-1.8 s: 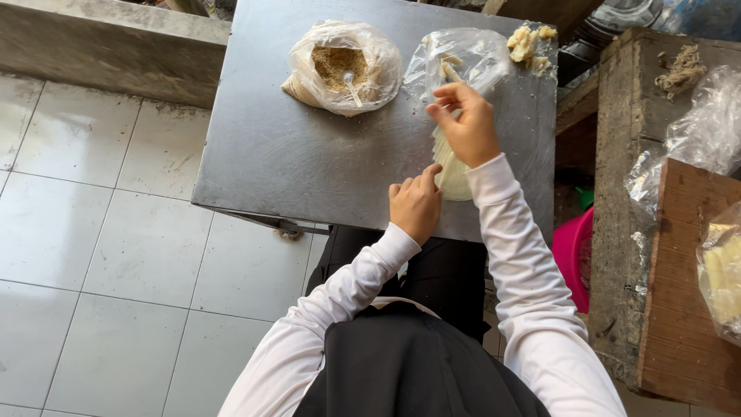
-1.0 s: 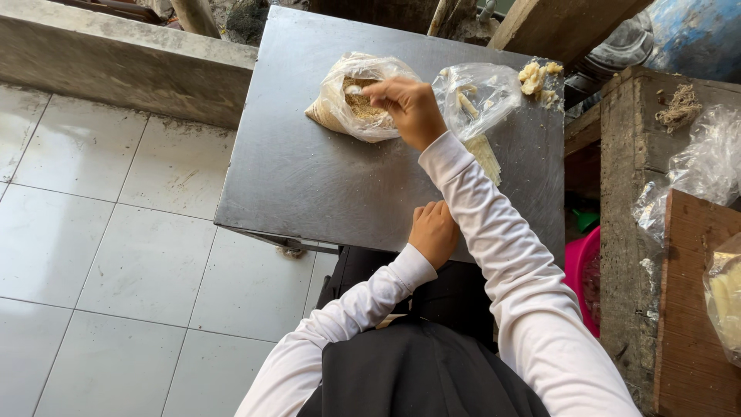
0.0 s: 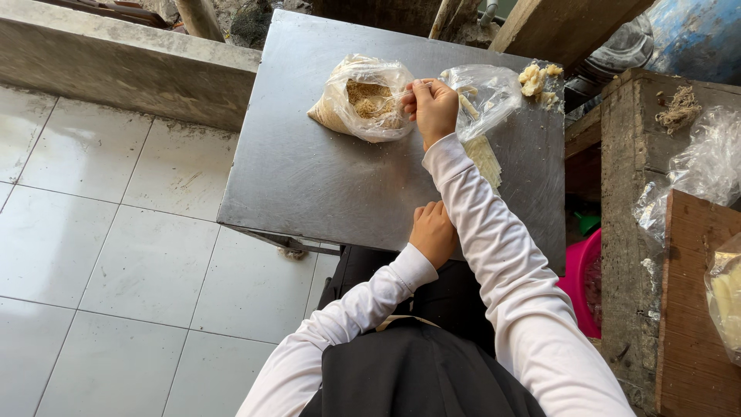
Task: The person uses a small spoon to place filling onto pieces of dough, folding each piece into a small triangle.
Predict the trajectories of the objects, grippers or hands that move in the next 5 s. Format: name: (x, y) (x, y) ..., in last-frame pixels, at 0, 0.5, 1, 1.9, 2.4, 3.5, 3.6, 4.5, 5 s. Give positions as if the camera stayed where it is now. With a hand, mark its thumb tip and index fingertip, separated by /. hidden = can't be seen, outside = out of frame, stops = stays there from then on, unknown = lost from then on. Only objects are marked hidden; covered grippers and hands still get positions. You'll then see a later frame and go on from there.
small clear plastic spoon: (391, 105) (444, 109) (485, 199) (481, 210) (502, 193) (362, 112) stops
left hand: (455, 223)/(454, 214) (462, 218)/(464, 196) (456, 211)/(450, 184) (456, 211)/(452, 183) (456, 207)/(451, 183) (466, 213)/(468, 183) (467, 214)/(469, 183) (468, 213)/(479, 195) (465, 201)/(467, 173)
right hand: (417, 81)/(407, 89) (487, 97)/(478, 100) (526, 193)/(514, 194) (515, 211)/(509, 206) (543, 197)/(533, 194) (490, 219)/(497, 220) (490, 215)/(496, 216) (471, 227)/(474, 211) (468, 206)/(479, 198)

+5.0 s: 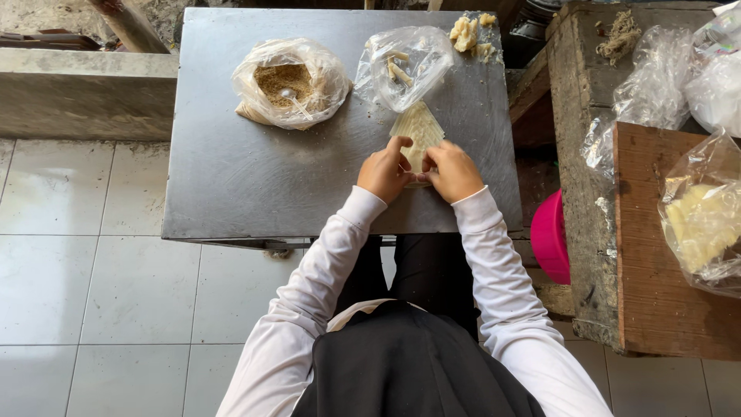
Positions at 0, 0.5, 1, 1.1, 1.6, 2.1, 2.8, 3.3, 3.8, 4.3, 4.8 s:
small clear plastic spoon: (293, 101) (293, 101) (293, 101) (293, 101) (293, 101) (293, 101) (293, 101) (307, 102) (325, 91) (346, 91) (404, 186)
thin triangular dough wrapper: (418, 171) (421, 174) (421, 166) (423, 168) (423, 168) (418, 162) (388, 51) hidden hidden hidden hidden
thin triangular dough wrapper: hidden hidden hidden hidden hidden (422, 181) (416, 180) (381, 204) (382, 198) stops
left hand: (414, 174)/(409, 144) (418, 172)/(412, 152) (414, 166)/(412, 148) (414, 168)/(415, 148) (413, 171)/(415, 153) (410, 151)/(399, 120) (396, 189)/(389, 166) (359, 210)/(349, 187) stops
right hand: (420, 177)/(429, 167) (424, 176)/(433, 170) (426, 170)/(433, 165) (424, 170)/(430, 163) (426, 169)/(431, 163) (420, 148)/(434, 141) (385, 61)/(402, 48) (301, 103)/(298, 102) (331, 67)/(326, 75) (377, 72)/(367, 79) (435, 170)/(423, 175)

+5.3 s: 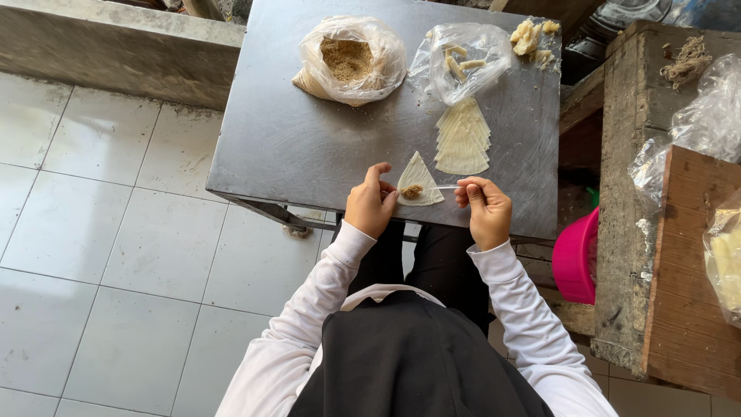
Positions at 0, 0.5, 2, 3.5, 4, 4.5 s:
small clear plastic spoon: (438, 188) (457, 175) (352, 66) stops
thin triangular dough wrapper: (418, 183) (418, 183) (416, 178) (411, 167) stops
left hand: (394, 191)/(386, 166) (394, 189)/(386, 168) (409, 193)/(404, 164) (404, 182)/(406, 163) (412, 186)/(414, 166) (407, 181)/(409, 167)
right hand: (470, 182)/(461, 183) (499, 178)/(488, 175) (420, 194)/(426, 187) (410, 183)/(416, 178) (420, 190)/(427, 181) (420, 186)/(422, 180)

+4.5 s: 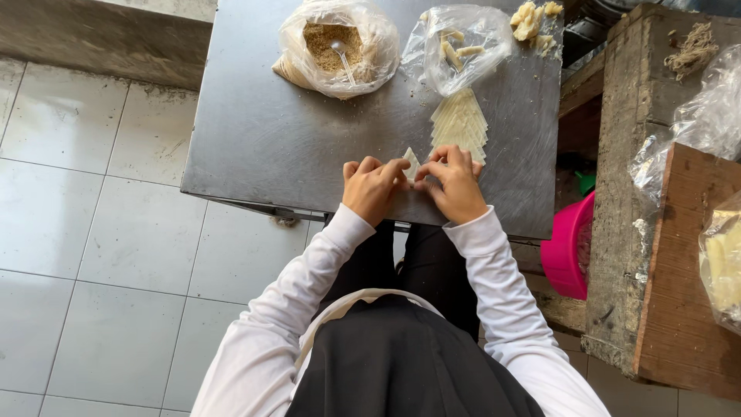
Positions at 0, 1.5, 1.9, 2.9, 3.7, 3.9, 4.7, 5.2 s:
small clear plastic spoon: (343, 59) (343, 59) (343, 59) (363, 58) (438, 57) (479, 112) (475, 161) (480, 116)
thin triangular dough wrapper: (410, 170) (418, 151) hidden hidden hidden hidden hidden hidden
left hand: (403, 182)/(406, 167) (394, 156)/(384, 126) (446, 167)/(437, 136) (445, 175)/(444, 158) (439, 167)/(434, 134) (436, 165)/(430, 133) stops
right hand: (417, 187)/(419, 181) (421, 156)/(427, 151) (429, 63)/(444, 33) (376, 29)/(373, 35) (490, 53)/(474, 56) (529, 108)/(514, 109) (516, 160)/(506, 159) (531, 123)/(516, 119)

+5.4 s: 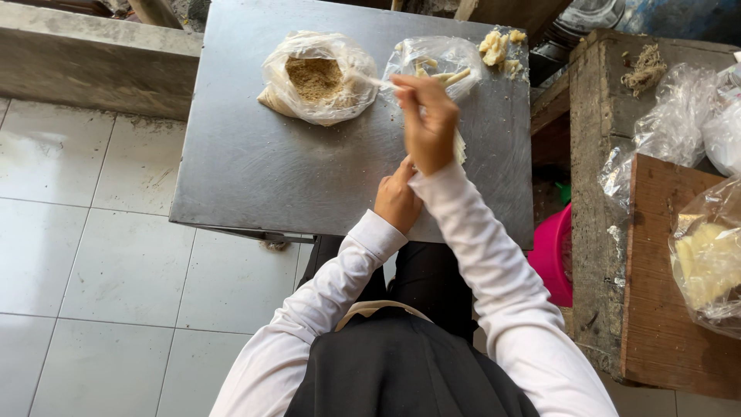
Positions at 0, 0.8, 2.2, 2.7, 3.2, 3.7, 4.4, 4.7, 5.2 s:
small clear plastic spoon: (373, 81) (329, 101) (329, 101) (329, 101) (329, 101) (329, 101) (329, 101) (329, 101) (323, 97)
thin triangular dough wrapper: (441, 174) (442, 177) (438, 165) (434, 165) (433, 161) (435, 166) (426, 147) (444, 88) hidden
left hand: (422, 187)/(421, 163) (430, 178)/(430, 152) (435, 162)/(443, 142) (436, 165)/(426, 148) (427, 162)/(428, 147) (430, 164)/(429, 145) (419, 181)/(407, 149) (416, 183)/(409, 152) (410, 189)/(406, 175)
right hand: (401, 85)/(390, 78) (459, 186)/(465, 185) (441, 174)/(449, 163) (439, 168)/(448, 161) (440, 166)/(449, 161) (439, 170)/(446, 163) (425, 150)/(433, 143) (459, 83)/(463, 87) (330, 114)/(321, 103)

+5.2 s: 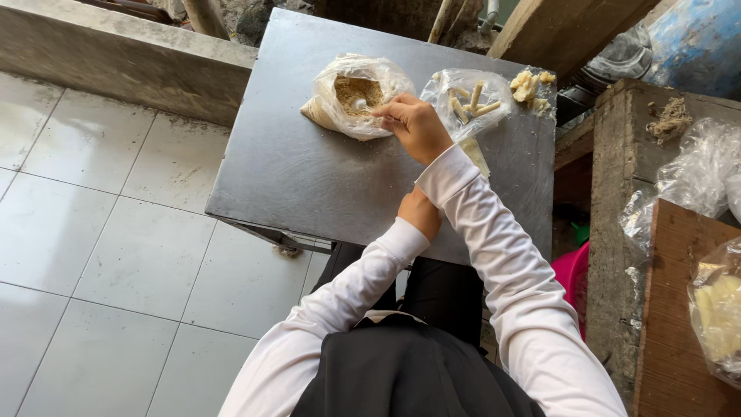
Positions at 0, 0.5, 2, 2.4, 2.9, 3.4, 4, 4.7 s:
small clear plastic spoon: (368, 108) (388, 108) (441, 211) (461, 191) (375, 108) stops
left hand: (439, 204)/(437, 189) (411, 209)/(404, 182) (404, 212)/(395, 184) (405, 210)/(397, 183) (412, 216)/(403, 183) (422, 212)/(414, 178) (422, 210)/(414, 177) (420, 217)/(428, 196)
right hand: (379, 122)/(372, 111) (404, 82)/(395, 90) (471, 210)/(463, 208) (496, 196)/(488, 195) (437, 148)/(446, 130) (445, 217)/(451, 217) (435, 214)/(439, 204) (426, 230)/(427, 211)

